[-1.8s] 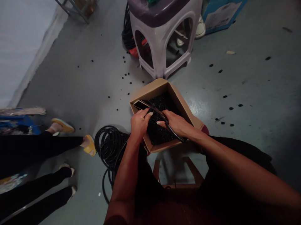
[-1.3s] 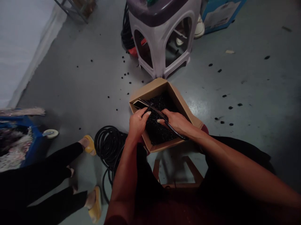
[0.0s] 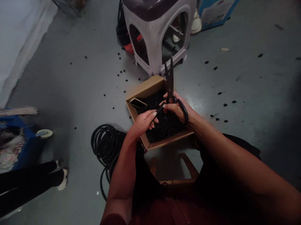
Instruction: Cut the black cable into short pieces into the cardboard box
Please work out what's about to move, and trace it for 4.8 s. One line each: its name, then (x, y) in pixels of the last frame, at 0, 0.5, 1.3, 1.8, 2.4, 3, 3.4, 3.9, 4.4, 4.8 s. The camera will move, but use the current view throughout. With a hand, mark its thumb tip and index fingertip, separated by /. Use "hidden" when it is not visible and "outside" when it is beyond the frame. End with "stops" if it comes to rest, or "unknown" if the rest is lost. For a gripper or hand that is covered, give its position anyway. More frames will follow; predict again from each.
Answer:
large black-handled scissors: (171, 95) (163, 103) (156, 112) stops
long black cable: (159, 110) (142, 105) (137, 103) (140, 105) (142, 107) (143, 109) stops
left hand: (157, 113)/(160, 113) (142, 109)/(144, 104) (139, 105)/(140, 100) unknown
right hand: (163, 107)/(164, 98) (158, 113)/(160, 107) (153, 121)/(154, 113) (154, 121)/(155, 113) (153, 123)/(156, 114) stops

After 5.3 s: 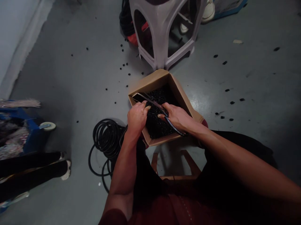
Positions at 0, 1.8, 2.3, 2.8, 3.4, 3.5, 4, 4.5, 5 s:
large black-handled scissors: (163, 109) hidden hidden hidden (160, 102) (160, 102) (160, 105) stops
long black cable: (148, 104) hidden (134, 140) (151, 99) (138, 90) (139, 90) (143, 91) (144, 92) (145, 93)

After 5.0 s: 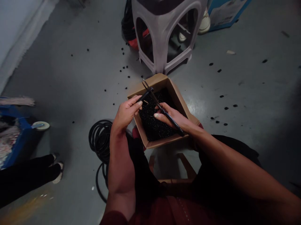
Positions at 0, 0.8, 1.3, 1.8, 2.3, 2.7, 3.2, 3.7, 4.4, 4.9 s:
long black cable: (145, 96) (144, 100) (143, 101) (144, 106) (142, 106) (141, 108) (138, 100) (141, 99) (144, 101) (143, 103)
left hand: (142, 102)/(145, 96) (142, 107)/(146, 101) (143, 103)/(143, 109) (142, 108)/(143, 113) (144, 110)/(143, 111) (142, 111)/(141, 114) (139, 106)/(142, 102) (141, 104)/(142, 96) (144, 106)/(146, 99) (144, 108)/(147, 102)
right hand: (155, 116)/(155, 111) (157, 114)/(158, 113) (156, 115)/(158, 113) (155, 119)/(157, 117) (155, 117)/(157, 116) (155, 118)/(159, 119) (156, 115)/(159, 116) (156, 115)/(156, 110) (155, 119)/(156, 113) (154, 120)/(156, 113)

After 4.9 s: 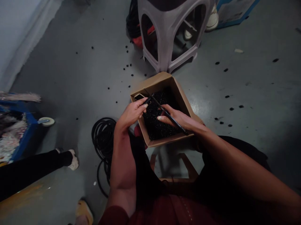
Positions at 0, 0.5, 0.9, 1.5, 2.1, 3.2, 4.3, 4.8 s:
large black-handled scissors: (163, 109) (164, 110) (163, 110) (164, 110) (165, 109) (175, 94) (184, 94) (175, 97)
long black cable: (147, 101) (149, 102) (149, 102) (149, 102) (148, 102) (158, 106) (166, 102) (151, 90)
left hand: (148, 105)/(151, 99) (149, 108)/(152, 100) (148, 107)/(151, 101) (150, 104)/(151, 109) (149, 105)/(150, 104) (158, 114)/(162, 112) (160, 107)/(163, 106) (147, 96)/(148, 93)
right hand: (158, 118)/(159, 112) (159, 117)/(160, 111) (159, 115)/(161, 113) (161, 115)/(163, 111) (161, 114)/(165, 114) (165, 106)/(168, 99) (173, 95)/(177, 94) (166, 101)/(168, 101)

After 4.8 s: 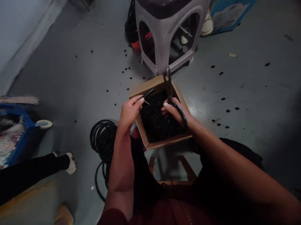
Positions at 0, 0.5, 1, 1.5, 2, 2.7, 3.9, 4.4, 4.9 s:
large black-handled scissors: (171, 100) (159, 109) (161, 109) (160, 110) (161, 109) (161, 111) (161, 113) (161, 113) (161, 108)
long black cable: (148, 94) (145, 94) (147, 96) (148, 98) (147, 98) hidden (147, 105) (146, 104) (145, 99)
left hand: (144, 99)/(145, 97) (141, 98)/(143, 97) (144, 100)/(147, 99) (145, 101)/(148, 101) (145, 101)/(149, 103) unknown
right hand: (163, 104)/(165, 104) (155, 118)/(155, 113) (155, 118)/(156, 113) (155, 118)/(156, 114) (157, 114)/(159, 115) (157, 115)/(159, 114) (156, 116)/(159, 117) (156, 116)/(161, 120) (157, 113)/(159, 115)

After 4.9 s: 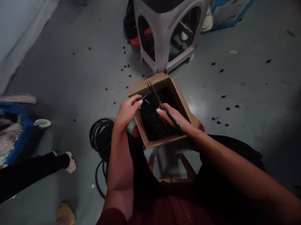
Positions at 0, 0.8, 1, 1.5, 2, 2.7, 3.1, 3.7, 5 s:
long black cable: (144, 97) (143, 94) (145, 95) (146, 97) (147, 98) (147, 99) (146, 101) (147, 100) (149, 103)
left hand: (142, 101)/(143, 98) (141, 98)/(142, 96) (142, 100)/(144, 96) (144, 101)/(146, 97) (144, 102)/(147, 98) (145, 103)/(148, 99) (147, 104)/(149, 101) (147, 102)/(150, 104) (150, 105)/(150, 102)

